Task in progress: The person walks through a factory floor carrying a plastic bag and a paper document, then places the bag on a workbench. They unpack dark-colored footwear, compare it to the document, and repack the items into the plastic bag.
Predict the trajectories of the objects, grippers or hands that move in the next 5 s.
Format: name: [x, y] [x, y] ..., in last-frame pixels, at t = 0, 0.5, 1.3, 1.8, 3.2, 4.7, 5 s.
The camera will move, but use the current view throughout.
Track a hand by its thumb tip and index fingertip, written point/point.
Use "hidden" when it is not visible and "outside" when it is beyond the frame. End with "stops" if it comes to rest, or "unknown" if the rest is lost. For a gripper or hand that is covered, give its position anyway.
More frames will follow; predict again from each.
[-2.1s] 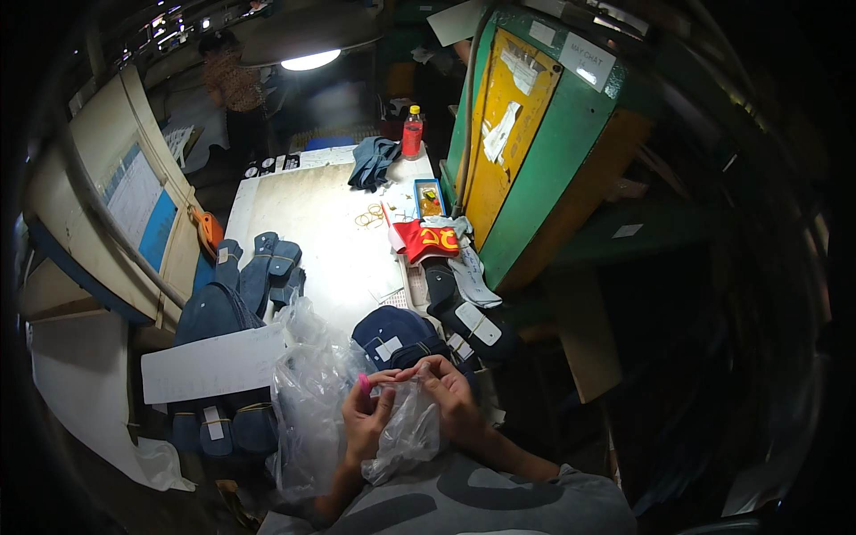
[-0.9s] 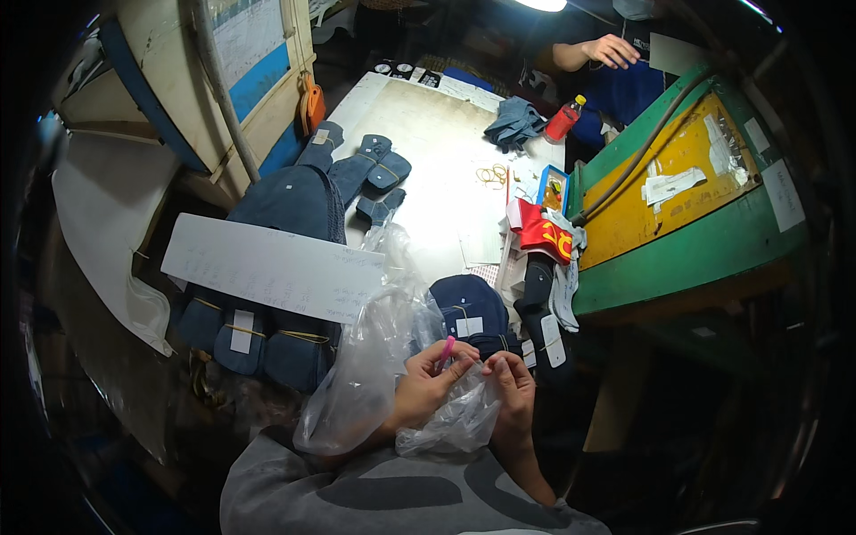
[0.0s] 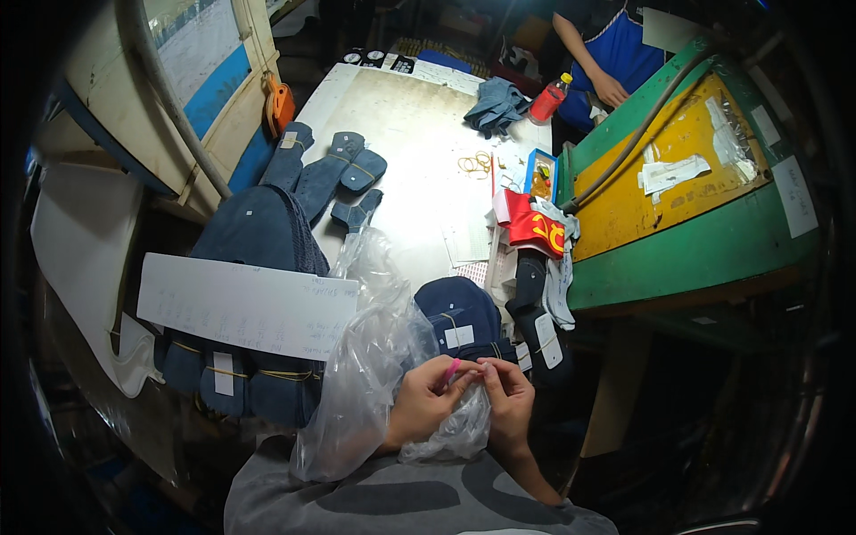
pink pen: [451, 370] [455, 371] [469, 355] [465, 349] [458, 341] [450, 347] [461, 344]
clear plastic bag: [457, 425] [457, 422] [463, 421] [463, 416] [474, 381] [450, 416] [457, 413]
long white handwritten paper strip: [247, 306] [247, 306] [247, 306] [247, 306] [283, 289] [279, 298] [288, 297]
long white handwritten paper strip: hidden hidden hidden hidden [483, 125] [483, 125] [472, 167]
left hand: [471, 379]/[478, 369] [470, 377]/[479, 360] [484, 369]/[474, 353] [485, 357]/[482, 340] [477, 355]/[468, 346] [470, 361]/[464, 355] [473, 362]/[468, 352]
right hand: [486, 368]/[480, 361] [478, 366]/[473, 359] [489, 357]/[484, 348] [495, 362]/[487, 351] [309, 399]/[284, 363] [446, 250]/[470, 242] [433, 215]/[440, 209]

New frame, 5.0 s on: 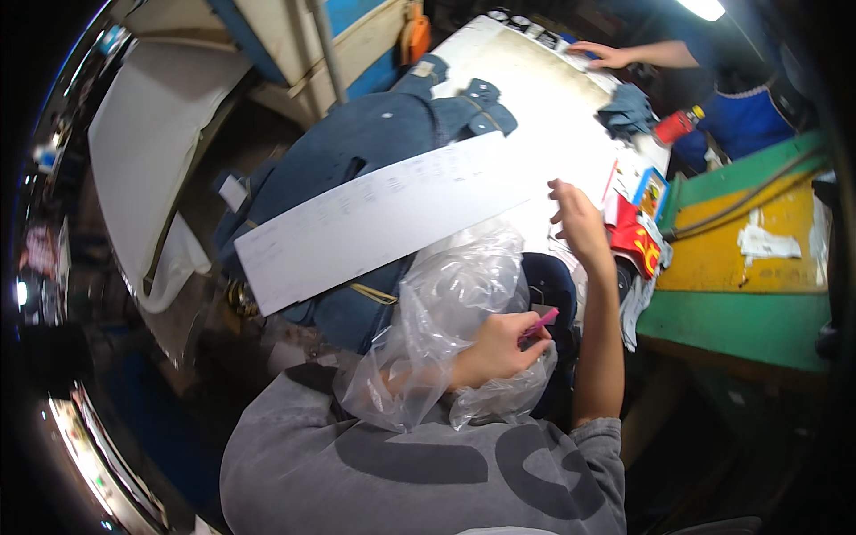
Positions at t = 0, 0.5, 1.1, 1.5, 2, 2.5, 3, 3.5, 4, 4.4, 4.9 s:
pink pen: [539, 324] [533, 317] [507, 427] [520, 417] [519, 416] [531, 408] [535, 406] [536, 399] [475, 310] [478, 238] [468, 430]
clear plastic bag: [508, 391] [522, 372] [501, 419] [505, 415] [502, 418] [474, 400] [487, 405] [485, 401] [459, 377] [464, 354] [433, 468]
clear plastic bag: [441, 308] [441, 308] [441, 308] [441, 308] [441, 308] [441, 308] [441, 308] [441, 308] [384, 349] [407, 288] [406, 364]
long white handwritten paper strip: [388, 217] [440, 414] [439, 430] [448, 428] [447, 424] [458, 412] [453, 409] [425, 417] [403, 475] [414, 490] [596, 324]
long white handwritten paper strip: [626, 156] [592, 184] [569, 203] [594, 187] [349, 237] [335, 243] stops
left hand: [545, 346]/[543, 335] [547, 339]/[545, 332] [456, 463]/[484, 435] [478, 451]/[495, 424] [472, 448]/[495, 420] [499, 439]/[505, 414] [508, 430]/[506, 414] [524, 416]/[517, 414] [479, 328]/[487, 313] [475, 258]/[469, 252] [473, 441]/[456, 435]
right hand: [555, 189]/[559, 187] [583, 442]/[563, 434] [545, 229]/[571, 209] [589, 215]/[590, 201] [471, 259]/[437, 243] [504, 297]/[501, 276] [502, 295]/[499, 274] [494, 533]/[458, 466] [464, 512]/[439, 481] [453, 511]/[445, 501] [611, 320]/[628, 310]

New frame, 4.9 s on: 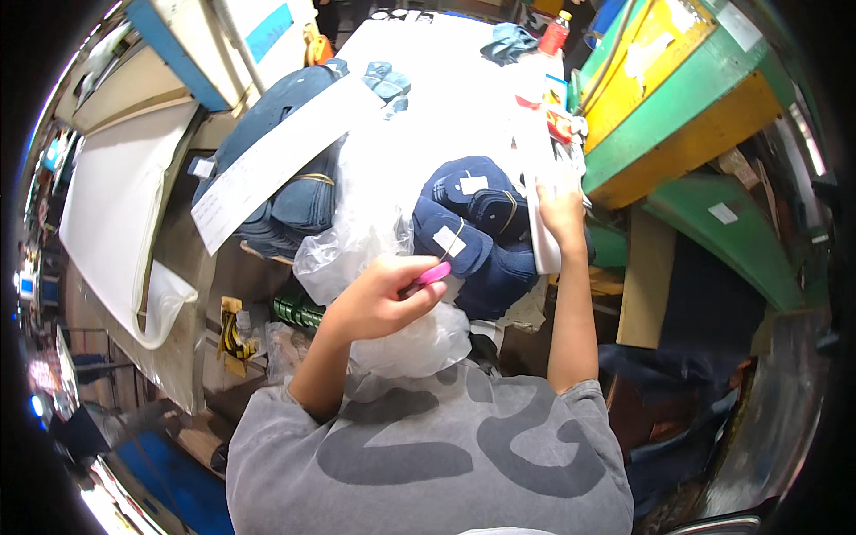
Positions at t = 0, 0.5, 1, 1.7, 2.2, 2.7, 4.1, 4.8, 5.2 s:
pink pen: [429, 277] [402, 313] [414, 313] [348, 303] [421, 303] [409, 309] [378, 303] [363, 287] [352, 309]
clear plastic bag: [415, 337] [441, 375] [463, 358] [437, 339] [437, 359] [439, 362] [416, 354] [417, 358] [425, 351]
left hand: [439, 285]/[422, 290] [431, 319]/[420, 318] [436, 313]/[440, 305] [356, 301]/[377, 292] [432, 300]/[433, 287] [432, 301]/[428, 293] [404, 297]/[389, 276] [382, 289]/[396, 295] [361, 297]/[380, 308]
right hand: [548, 183]/[562, 172] [444, 342]/[434, 314] [475, 309]/[456, 303] [479, 269]/[473, 275] [435, 281]/[428, 285] [435, 300]/[415, 291] [419, 305]/[424, 303] [423, 319]/[426, 324] [436, 299]/[450, 298]

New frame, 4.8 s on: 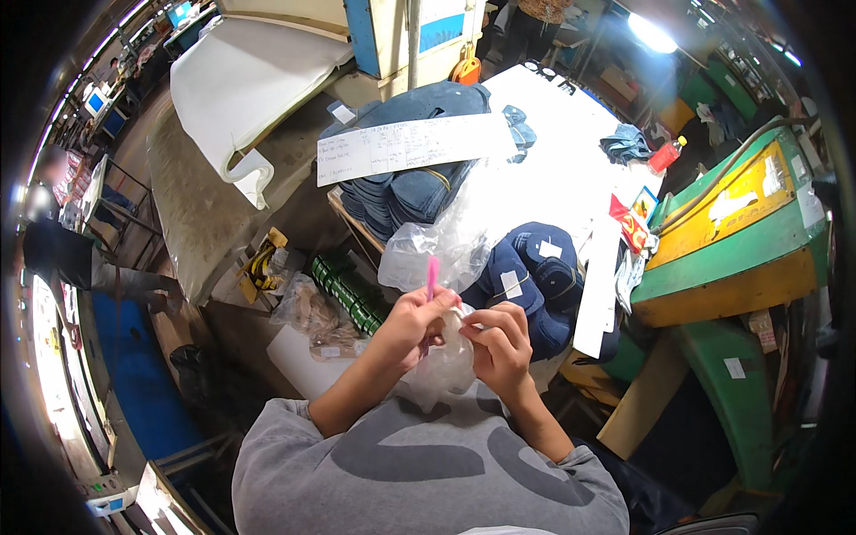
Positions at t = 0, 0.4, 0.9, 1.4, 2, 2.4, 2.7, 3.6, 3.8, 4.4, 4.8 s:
pink pen: [432, 281] [417, 293] [459, 306] [432, 307] [414, 311] [435, 323] [425, 309] [439, 307] [450, 308] [445, 303] [444, 286]
clear plastic bag: [444, 358] [456, 355] [457, 355] [451, 357] [443, 349] [453, 332] [449, 345] [449, 355] stops
left hand: [447, 290]/[454, 302] [429, 287]/[439, 304] [471, 305]/[469, 304] [454, 312]/[465, 294] [440, 301]/[434, 273] [444, 310]/[447, 275] [456, 308]/[454, 292] [460, 318]/[459, 310] [462, 316]/[459, 307] [465, 312]/[470, 299] [465, 296]/[467, 303]
right hand: [466, 331]/[469, 334] [486, 319]/[497, 324] [496, 298]/[500, 300] [461, 310]/[485, 282] [444, 306]/[444, 296] [455, 296]/[457, 285] [465, 300]/[467, 291] [478, 318]/[485, 315] [479, 319]/[484, 315] [480, 319]/[474, 313] [475, 347]/[469, 341]

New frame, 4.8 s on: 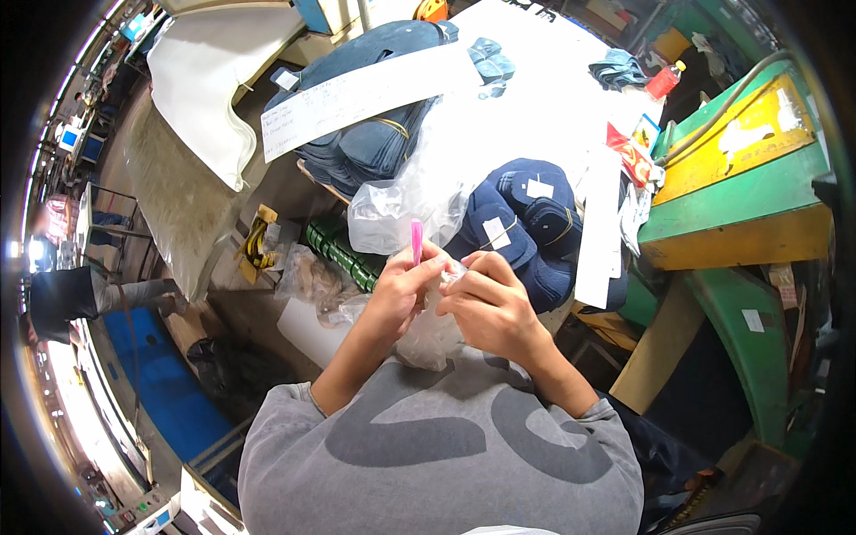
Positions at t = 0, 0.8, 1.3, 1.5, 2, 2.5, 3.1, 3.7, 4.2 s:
pink pen: [416, 246] [429, 268] [386, 209] [360, 161] [483, 288] [436, 155] [456, 67] [300, 69] [282, 115]
clear plastic bag: [431, 328] [467, 240] [438, 302] [466, 238] [568, 294] [587, 269] [593, 160] [596, 181] [547, 87]
banded bundle of dark blue shoe pieces: [285, 80] [285, 80] [285, 80] [285, 80] [285, 80] [285, 80] [285, 80] [299, 95] [307, 105]
left hand: [441, 255]/[444, 262] [448, 296]/[442, 237] [426, 240]/[376, 149] [379, 176]/[362, 114] [511, 299]/[542, 262] [468, 176]/[515, 176] [410, 77]/outside [303, 78]/[306, 59] [271, 98]/[295, 98]
right hand: [458, 313]/[448, 308] [543, 184]/[537, 164] [470, 264]/[478, 245] [558, 215]/[552, 208] [635, 245]/[619, 228] [681, 251]/[683, 230] [734, 166]/[714, 159] [743, 198]/[733, 192] [558, 114]/[550, 96]

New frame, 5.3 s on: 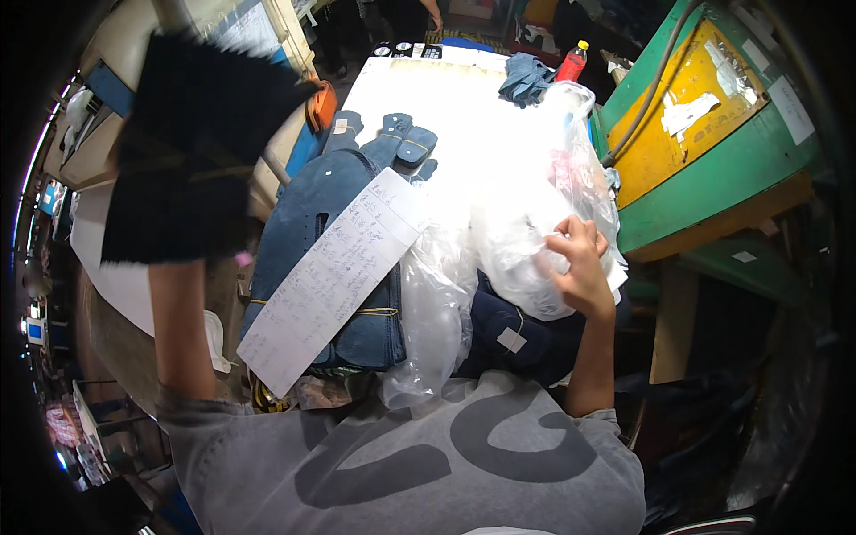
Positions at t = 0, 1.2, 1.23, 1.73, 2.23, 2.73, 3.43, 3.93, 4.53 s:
pink pen: [243, 258] [210, 140] [203, 159] [254, 280] [260, 281] [239, 287] hidden hidden [522, 149]
clear plastic bag: [548, 214] [524, 233] [526, 234] [519, 228] [524, 234] [521, 238] [519, 239] [532, 213] [553, 217]
banded bundle of dark blue shoe pieces: [198, 154] [481, 196] stops
banded bundle of dark blue shoe pieces: hidden [249, 288] [249, 288] [251, 291] [252, 293] [253, 294] [172, 264] [338, 123] [517, 214]
left hand: [132, 177]/[163, 143] [240, 129]/[251, 115] [224, 150]/[235, 145] [267, 273]/[269, 255] [265, 272]/[292, 271] [243, 283]/[266, 271] [126, 266]/[146, 231] [306, 85]/[378, 75] [541, 154]/[510, 161]
right hand: [537, 261]/[540, 251] [560, 279]/[567, 273] [564, 278]/[570, 273] [569, 257]/[578, 260] [572, 263]/[578, 267] [603, 243]/[574, 259] [550, 243]/[567, 215] [583, 199]/[574, 184] [586, 198]/[600, 168]

